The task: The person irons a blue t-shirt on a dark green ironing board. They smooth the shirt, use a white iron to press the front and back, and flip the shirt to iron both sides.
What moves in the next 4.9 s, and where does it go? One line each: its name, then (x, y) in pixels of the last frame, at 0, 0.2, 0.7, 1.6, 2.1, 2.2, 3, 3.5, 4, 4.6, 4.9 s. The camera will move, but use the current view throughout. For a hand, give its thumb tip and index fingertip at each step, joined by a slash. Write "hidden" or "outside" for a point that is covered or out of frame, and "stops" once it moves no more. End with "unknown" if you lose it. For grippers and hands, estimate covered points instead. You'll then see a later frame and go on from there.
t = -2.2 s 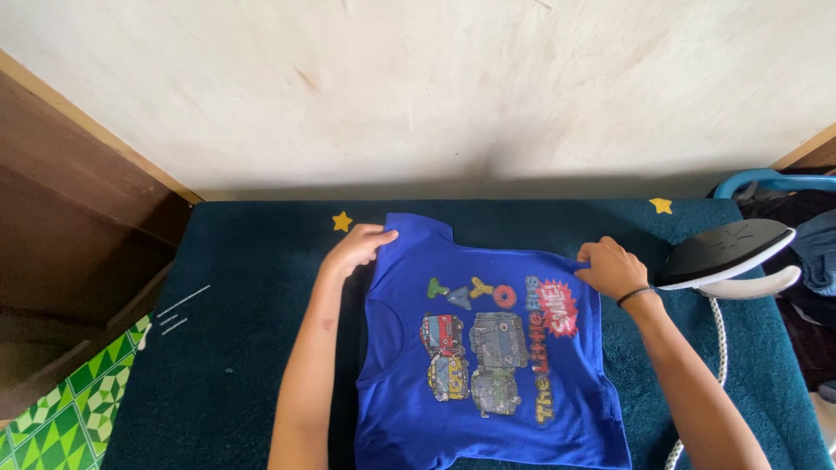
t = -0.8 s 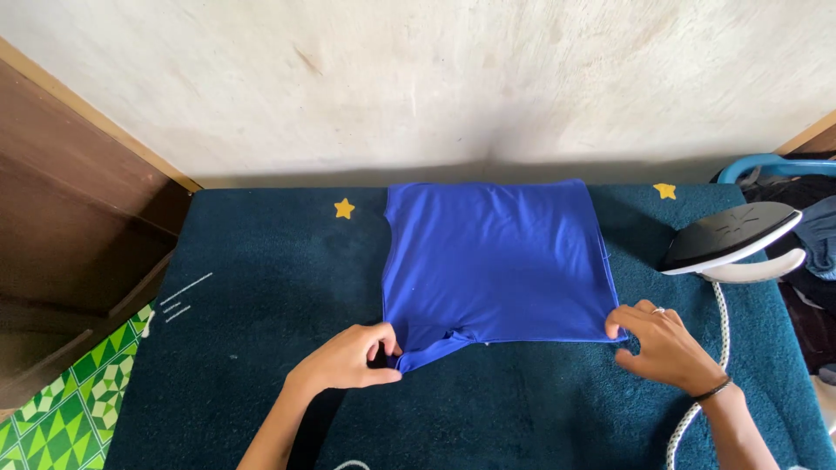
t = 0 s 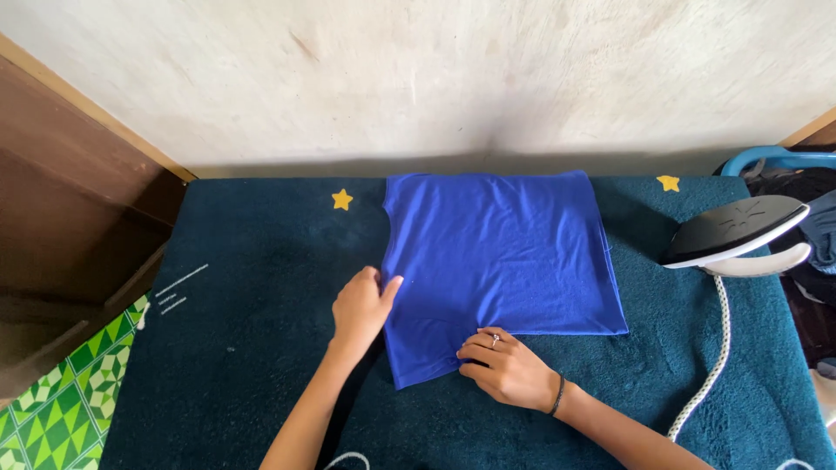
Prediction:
white iron: (737, 238) (737, 238) (737, 238) (722, 240) (541, 287) (536, 292) (551, 305) (534, 309) (540, 306) (448, 302) (423, 301)
left hand: (395, 279)/(378, 289) (390, 283)/(374, 291) (442, 349)/(406, 283) (465, 343)/(444, 348) (405, 286)/(385, 304) (408, 287)/(386, 301) (388, 294)/(377, 293) (385, 293)/(378, 294) (387, 308)/(379, 305) (381, 311)/(379, 313) (364, 296)/(366, 312)
right hand: (467, 371)/(463, 372) (461, 371)/(460, 373) (597, 311)/(595, 294) (743, 233)/(747, 246) (537, 287)/(556, 274) (529, 290)/(552, 279) (543, 311)/(565, 301) (520, 310)/(546, 305) (532, 308)/(555, 303) (429, 311)/(449, 297) (397, 305)/(419, 290)

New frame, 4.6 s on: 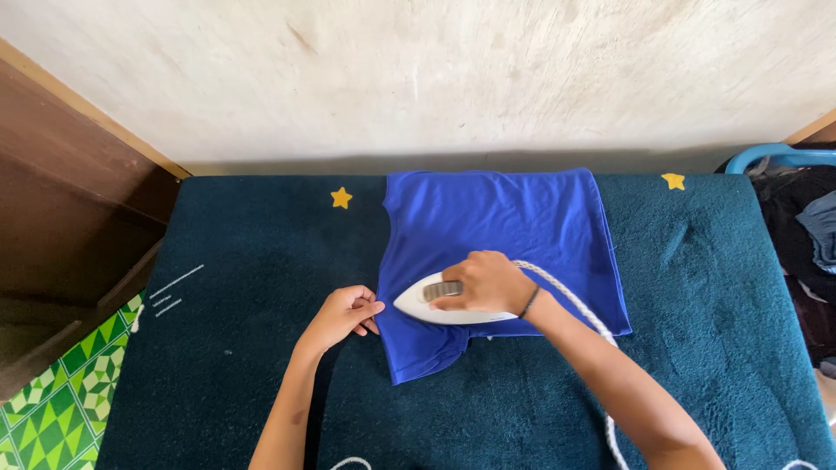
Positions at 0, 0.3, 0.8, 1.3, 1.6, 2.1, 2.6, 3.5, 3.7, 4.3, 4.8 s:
white iron: (452, 298) (426, 297) (486, 289) (520, 293) (483, 287) (439, 280) (426, 283) (450, 282) (446, 282) (429, 282) (417, 284)
left hand: (382, 307)/(381, 310) (366, 293)/(367, 309) (394, 259)/(377, 272) (387, 265)/(379, 263) (383, 265)/(380, 264) (379, 265)/(380, 259) (360, 253)/(365, 247) (455, 368)/(444, 340) (450, 346)/(442, 345) (372, 279)/(372, 276) (385, 282)/(376, 298)
right hand: (433, 307)/(452, 293) (399, 301)/(422, 285) (468, 288)/(487, 276) (506, 293)/(530, 290) (462, 286)/(486, 279) (415, 276)/(438, 268) (401, 283)/(422, 273) (430, 271)/(454, 275) (450, 258)/(444, 272) (427, 261)/(420, 263) (413, 265)/(403, 265)

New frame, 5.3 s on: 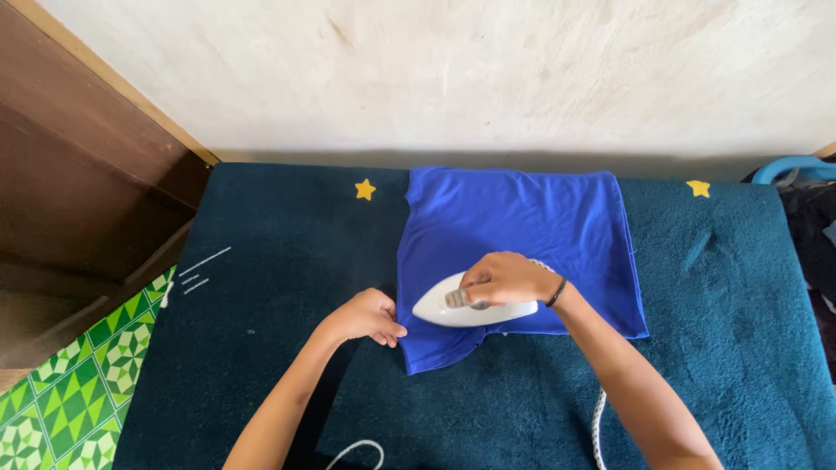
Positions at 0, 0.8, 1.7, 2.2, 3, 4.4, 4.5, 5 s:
white iron: (470, 300) (496, 289) (461, 263) (445, 238) (462, 250) (488, 227) (491, 232) (521, 274)
left hand: (406, 335)/(400, 329) (406, 221)/(401, 230) (417, 193)/(407, 203) (410, 187)/(403, 189) (414, 214)/(423, 211) (435, 232)/(423, 210) stops
right hand: (466, 296)/(462, 303) (483, 280)/(487, 287) (454, 238)/(452, 234) (435, 222)/(431, 212) (457, 230)/(458, 218) (481, 206)/(482, 197) (484, 212)/(484, 203) (521, 256)/(518, 245)

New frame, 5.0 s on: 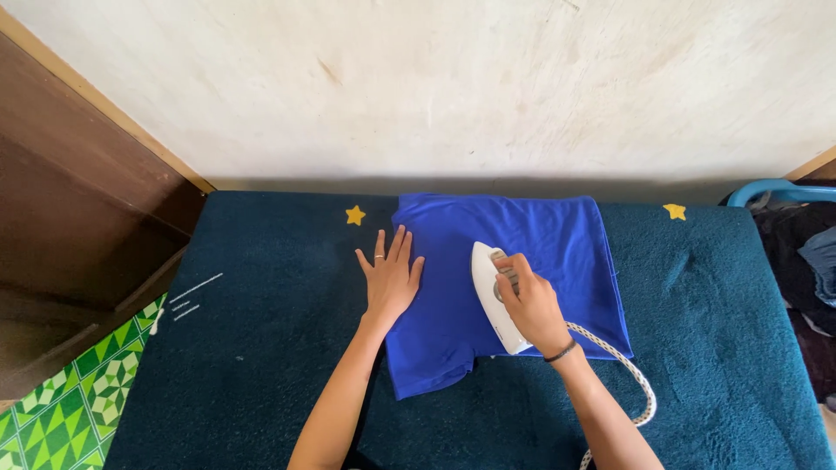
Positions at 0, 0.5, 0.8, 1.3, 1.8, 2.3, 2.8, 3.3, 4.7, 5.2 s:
white iron: (503, 296) (497, 257) (527, 295) (541, 263) (572, 287) (583, 262) (600, 304) (593, 302) (624, 282) (623, 283)
left hand: (421, 257)/(409, 235) (444, 264)/(435, 242) (476, 273)/(462, 243) (477, 275)/(461, 244) (457, 266)/(441, 240) (438, 257)/(417, 238) (532, 221)/(533, 220) (571, 206)/(587, 208) (544, 258)/(545, 240) (422, 281)/(401, 258)
right hand: (502, 279)/(499, 268) (492, 236)/(486, 219) (522, 277)/(517, 259) (539, 240)/(535, 225) (574, 267)/(566, 246) (587, 239)/(581, 219) (603, 285)/(598, 264) (598, 283)/(592, 262) (626, 261)/(617, 240) (633, 258)/(638, 235)

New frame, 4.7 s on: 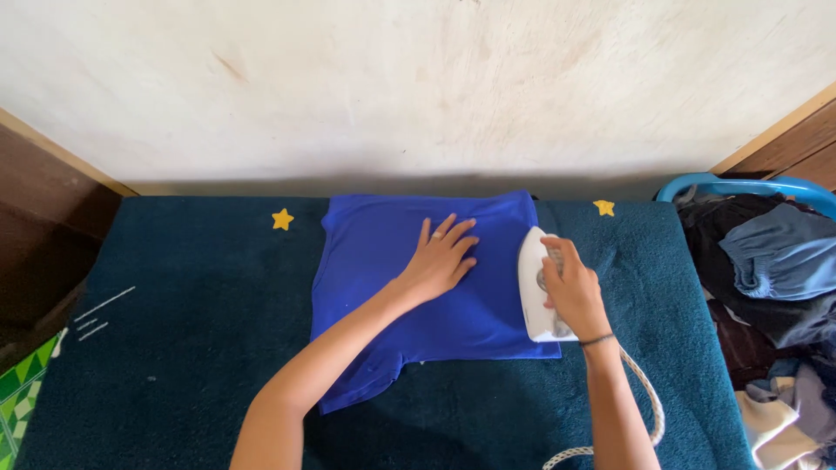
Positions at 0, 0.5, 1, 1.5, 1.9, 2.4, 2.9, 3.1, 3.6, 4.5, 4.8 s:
white iron: (545, 285) (538, 289) (498, 324) (429, 335) (442, 325) (509, 298) (542, 273) (553, 262) (618, 239) (625, 271) (625, 271)
left hand: (473, 262)/(474, 243) (350, 289)/(328, 265) (332, 293)/(316, 301) (326, 292)/(316, 292) (326, 292)/(317, 291) (323, 292)/(316, 292) (325, 291)/(315, 290) (320, 292)/(310, 288) (321, 291)/(312, 284) (331, 304)/(311, 299) (343, 325)/(337, 322)
right hand: (545, 264)/(539, 243) (552, 261)/(560, 237) (514, 318)/(509, 305) (434, 333)/(430, 320) (443, 312)/(443, 294) (511, 268)/(529, 263) (547, 240)/(570, 243) (558, 230)/(583, 229) (639, 246)/(657, 222) (591, 329)/(603, 334) (524, 314)/(552, 328)

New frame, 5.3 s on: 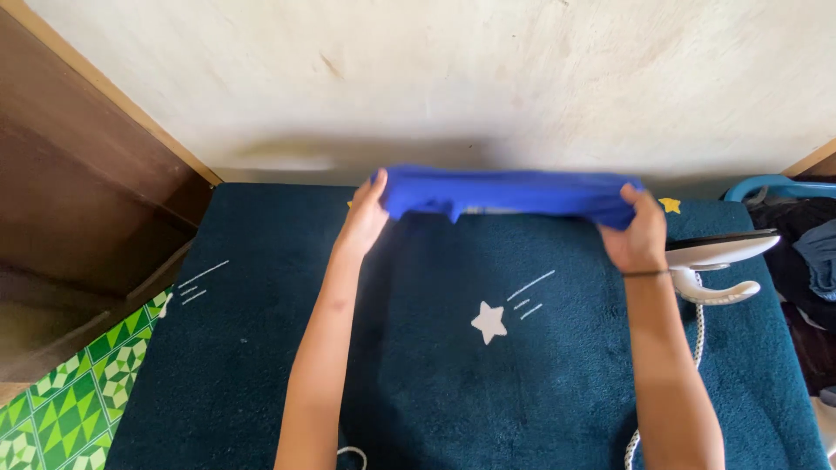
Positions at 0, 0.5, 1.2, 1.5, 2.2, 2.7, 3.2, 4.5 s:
blue t-shirt: (503, 191) (501, 232) (488, 301) stops
white iron: (712, 261) (712, 261) (712, 261) (712, 261) (712, 261) (712, 261) (701, 247) (574, 248)
left hand: (389, 161)/(402, 170) (372, 254)/(372, 280) (377, 246)/(358, 269) (423, 188)/(401, 200) (403, 180)/(398, 177) (473, 219)/(485, 208) (489, 216)/(480, 217) (499, 214)/(496, 207)
right hand: (622, 184)/(621, 185) (644, 275)/(658, 275) (601, 291)/(592, 293) (569, 220)/(577, 202) (579, 208)/(590, 204) (709, 286)/(763, 299) (722, 252)/(710, 278) (581, 220)/(582, 203)

